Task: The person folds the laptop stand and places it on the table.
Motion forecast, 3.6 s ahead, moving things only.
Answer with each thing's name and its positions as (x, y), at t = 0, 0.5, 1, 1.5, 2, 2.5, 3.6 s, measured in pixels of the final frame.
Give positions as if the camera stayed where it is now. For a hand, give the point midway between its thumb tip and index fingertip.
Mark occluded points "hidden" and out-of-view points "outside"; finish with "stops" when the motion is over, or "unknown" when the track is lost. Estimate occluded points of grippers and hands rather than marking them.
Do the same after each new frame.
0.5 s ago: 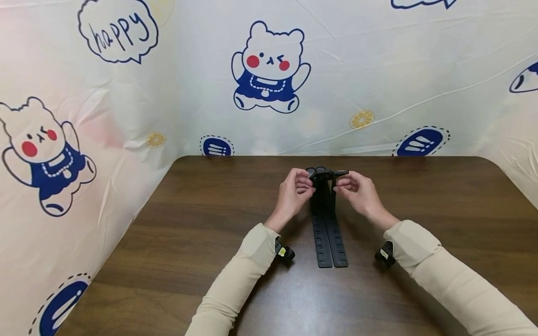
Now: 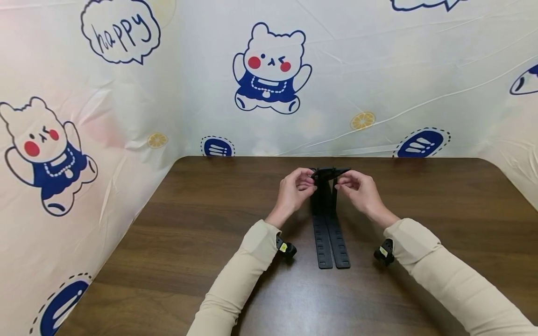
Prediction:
left hand: (308, 180) (306, 178) (308, 178) (306, 180) (307, 188) (307, 197) (305, 208)
right hand: (331, 183) (330, 178) (330, 178) (330, 182) (332, 189) (333, 200) (330, 211)

